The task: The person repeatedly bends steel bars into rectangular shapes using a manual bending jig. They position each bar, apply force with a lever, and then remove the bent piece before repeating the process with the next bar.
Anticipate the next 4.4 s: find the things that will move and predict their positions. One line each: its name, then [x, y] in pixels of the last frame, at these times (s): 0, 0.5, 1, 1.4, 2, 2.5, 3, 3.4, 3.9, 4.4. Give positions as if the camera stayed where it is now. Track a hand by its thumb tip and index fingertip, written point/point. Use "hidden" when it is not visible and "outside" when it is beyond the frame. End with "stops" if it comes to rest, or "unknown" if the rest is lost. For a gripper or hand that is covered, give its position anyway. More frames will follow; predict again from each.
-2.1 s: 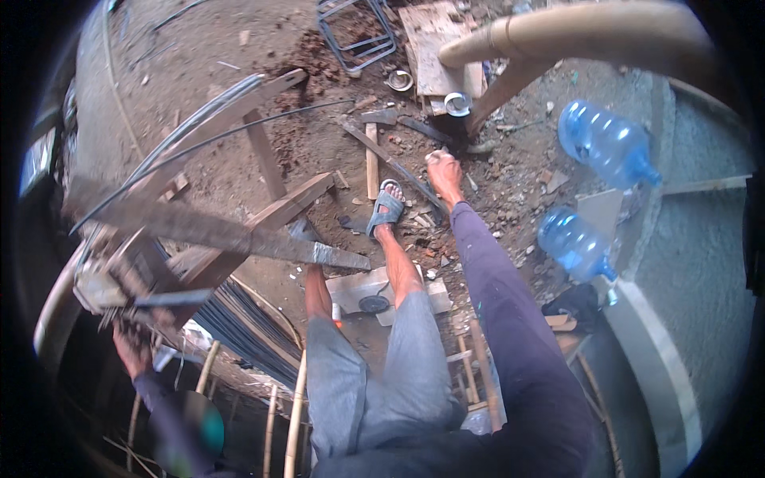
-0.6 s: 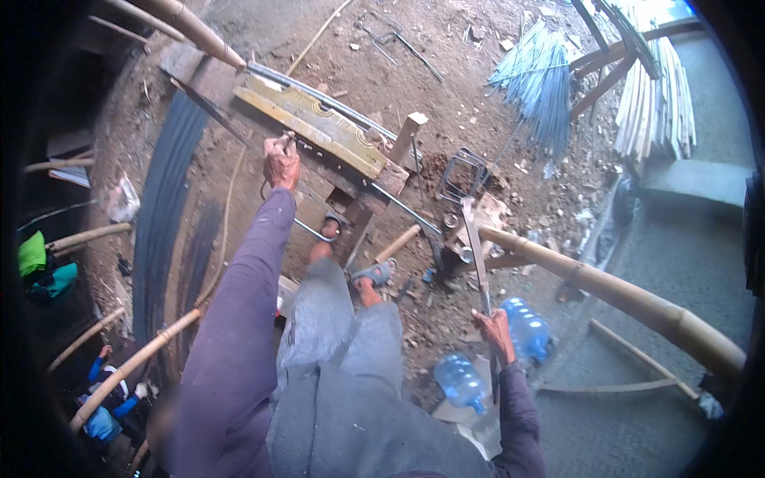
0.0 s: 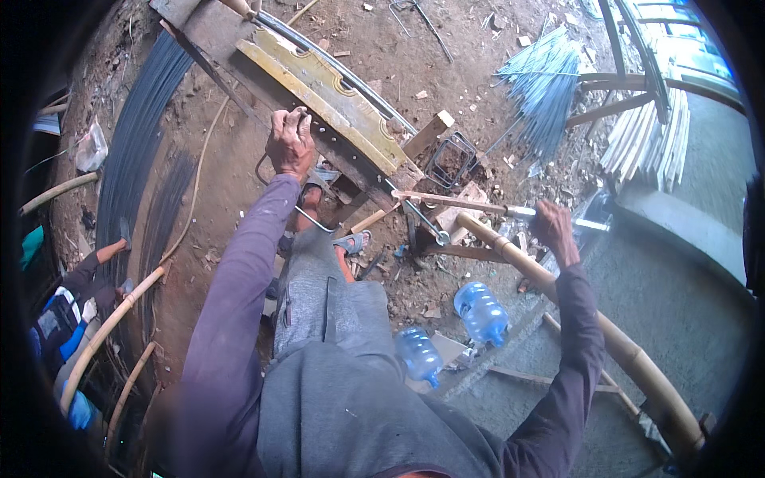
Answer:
metal bending lever with pipe handle: [502, 210] [495, 164] [488, 166] [484, 173] [459, 226] [412, 273] [397, 281] [411, 276] [414, 270] [416, 269]
steel bar bent into a rectangular stirrup: [290, 201] [286, 202] [283, 202] [283, 201] [292, 201] [293, 201] [296, 197] [310, 182] [311, 172] [315, 172]
left hand: [308, 118]/[304, 110] [305, 119]/[303, 111] [305, 118]/[303, 113] [302, 117]/[300, 111] [304, 113]/[303, 110] [311, 113]/[308, 109] [311, 112]/[309, 109] [314, 115]/[308, 109] [311, 217]/[309, 217] [327, 209]/[338, 224]
right hand: [537, 214]/[539, 214] [529, 153]/[529, 153] [520, 155]/[520, 156] [525, 165]/[528, 164] [492, 243]/[494, 242] [424, 307]/[429, 307] [404, 324]/[406, 325] [416, 316]/[422, 318] [421, 307]/[427, 306] [428, 293]/[429, 304]

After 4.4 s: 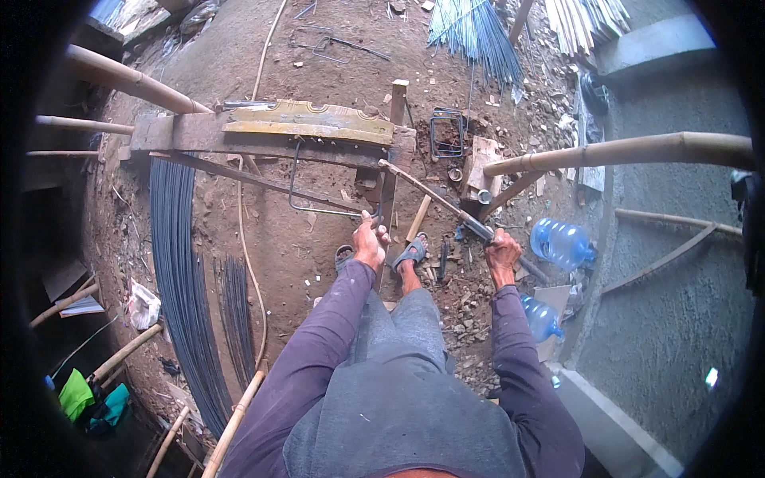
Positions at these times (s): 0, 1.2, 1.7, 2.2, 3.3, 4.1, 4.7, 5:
metal bending lever with pipe handle: [464, 216] [460, 228] [472, 211] [475, 224] [447, 208] [410, 181] [409, 196] [399, 208]
steel bar bent into a rectangular stirrup: [335, 189] [334, 185] [330, 181] [354, 139] [392, 203] [350, 198] stops
left hand: [361, 211]/[378, 219] [369, 208]/[378, 219] [287, 176]/[285, 186] [300, 118]/[305, 117] [370, 173]/[371, 183] [319, 176]/[320, 189] stops
right hand: [489, 232]/[496, 241] [483, 251]/[485, 251] [481, 247]/[493, 254] [447, 282]/[449, 289] [419, 219]/[421, 219] [379, 204]/[381, 210] [388, 189]/[386, 204] [388, 189]/[394, 208]

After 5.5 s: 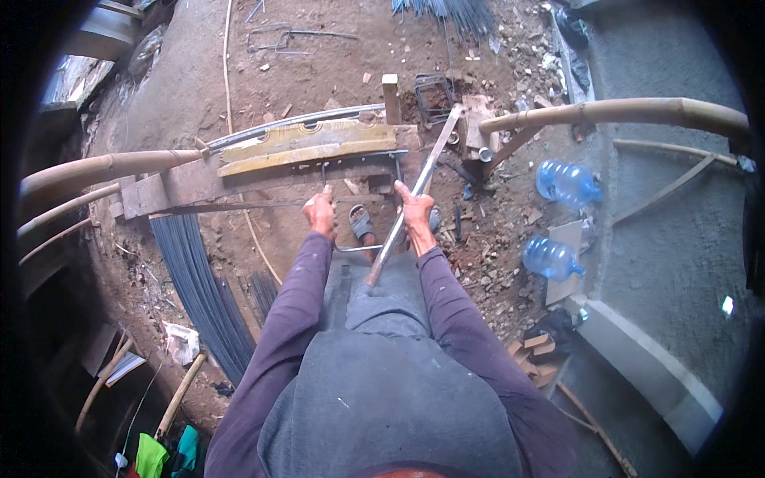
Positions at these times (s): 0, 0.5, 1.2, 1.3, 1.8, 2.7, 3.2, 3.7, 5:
metal bending lever with pipe handle: [416, 194] [414, 197] [511, 129] [524, 94] [470, 81] [443, 68] [446, 69] [453, 70] [486, 171]
left hand: [327, 187]/[329, 197] [385, 191]/[368, 166] [397, 183]/[378, 153] stops
right hand: [396, 183]/[403, 201] [396, 183]/[402, 198] [490, 144]/[489, 143] [505, 125]/[504, 127] [498, 64]/[501, 59] [455, 34]/[455, 34] [458, 44]/[459, 43] [460, 50]/[463, 47] [513, 176]/[514, 171]

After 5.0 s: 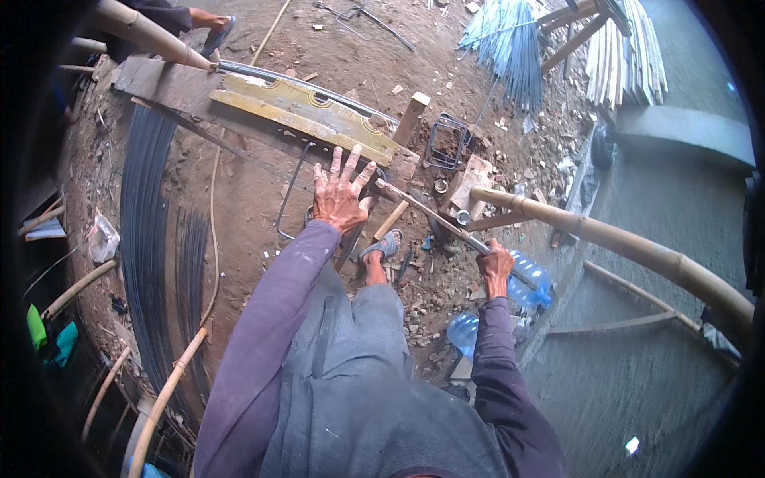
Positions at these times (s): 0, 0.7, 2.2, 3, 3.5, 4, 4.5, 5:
metal bending lever with pipe handle: [460, 233] [439, 242] [449, 254] [467, 269] [465, 249] [386, 217] [401, 209] [396, 216]
steel bar bent into a rectangular stirrup: [326, 201] [323, 199] [333, 144] [325, 153] [326, 170] [342, 160] [346, 167] [338, 162]
left hand: [366, 203]/[373, 165] [365, 200]/[374, 163] [295, 146]/[290, 146] [289, 205]/[301, 215] [305, 203]/[309, 213] [323, 187]/[331, 201] [320, 183]/[330, 206] [310, 187]/[320, 204]
right hand: [483, 251]/[487, 246] [457, 264]/[460, 259] [431, 300]/[437, 304] [449, 309]/[453, 309] [452, 298]/[455, 296] [396, 269]/[406, 266] [412, 254]/[422, 248] [411, 254]/[419, 249]

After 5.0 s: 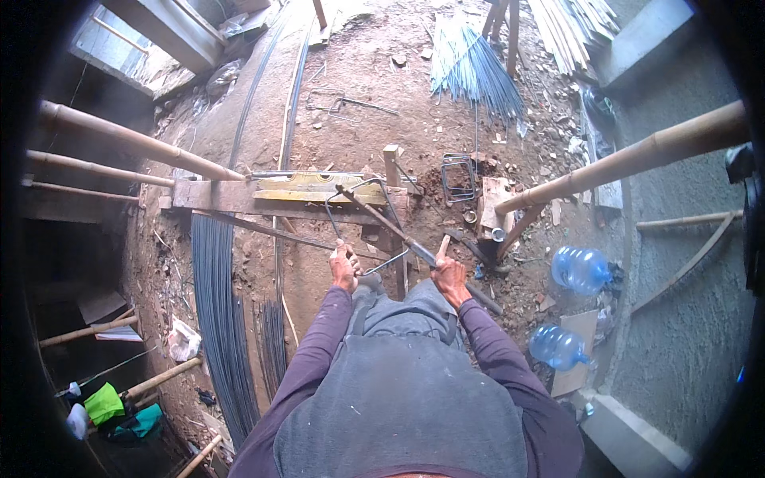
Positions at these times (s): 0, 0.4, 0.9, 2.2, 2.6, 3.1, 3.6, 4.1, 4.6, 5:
metal bending lever with pipe handle: [412, 244] [413, 243] [493, 271] [504, 354] [508, 329] [492, 305] [465, 339] [462, 340] [483, 314] [495, 304]
steel bar bent into a rectangular stirrup: [366, 225] [370, 235] [380, 216] [459, 185] stops
straight steel bar: hidden hidden hidden [346, 177] [381, 158] [324, 212] [302, 201] [297, 198] [296, 208] [298, 210]
left hand: [337, 240]/[349, 250] [349, 248]/[347, 244] [380, 244]/[381, 231] [409, 176]/[406, 183] [288, 82]/[302, 84] [250, 198]/[253, 198] [263, 208]/[260, 204] [255, 189]/[258, 194] [260, 196]/[261, 201] [257, 204]/[260, 208]
right hand: [435, 270]/[440, 264] [428, 285]/[439, 286] [482, 308]/[486, 313] [496, 387]/[498, 390] [502, 360]/[505, 365] [489, 336]/[493, 342] [459, 367]/[464, 370] [449, 372]/[448, 376] [483, 350]/[484, 354] [489, 332]/[501, 336]

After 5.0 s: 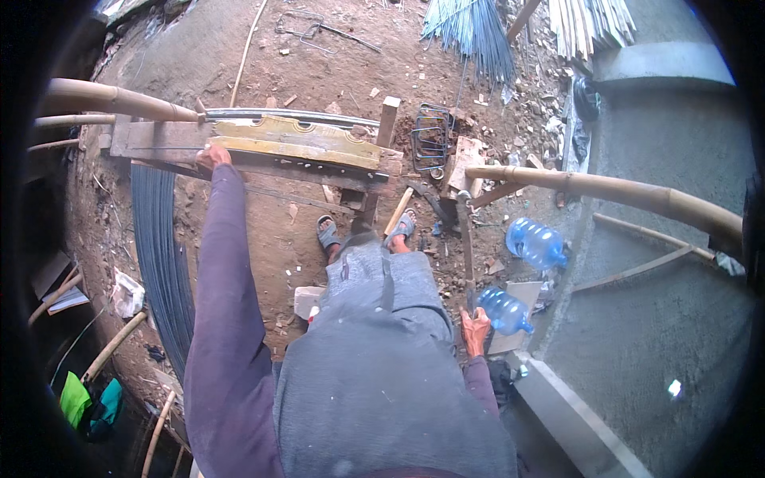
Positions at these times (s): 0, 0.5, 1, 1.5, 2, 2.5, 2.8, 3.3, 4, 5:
metal bending lever with pipe handle: [470, 281] [488, 187] [459, 122] [444, 108] [437, 106] [440, 106] [439, 109] [439, 106] [439, 112] [445, 116]
straight steel bar: [257, 153] [261, 163] [260, 166] [259, 166] [258, 164] [255, 164] [245, 161] [247, 162] [247, 170] [253, 166]
left hand: [209, 146]/[212, 150] [207, 149]/[204, 151] [206, 152]/[196, 154] [205, 155]/[197, 156] [202, 152]/[196, 153] [221, 160]/[222, 165] [187, 149]/[189, 156] [188, 146]/[185, 157] [184, 150]/[180, 160] [188, 145]/[185, 157]
right hand: [462, 309]/[472, 313] [523, 183]/[523, 184] [483, 91]/[482, 90] [462, 74]/[461, 73] [449, 76]/[449, 77] [458, 76]/[458, 75] [458, 77]/[457, 75] [456, 76]/[456, 75] [455, 86]/[455, 86] [461, 90]/[459, 91]

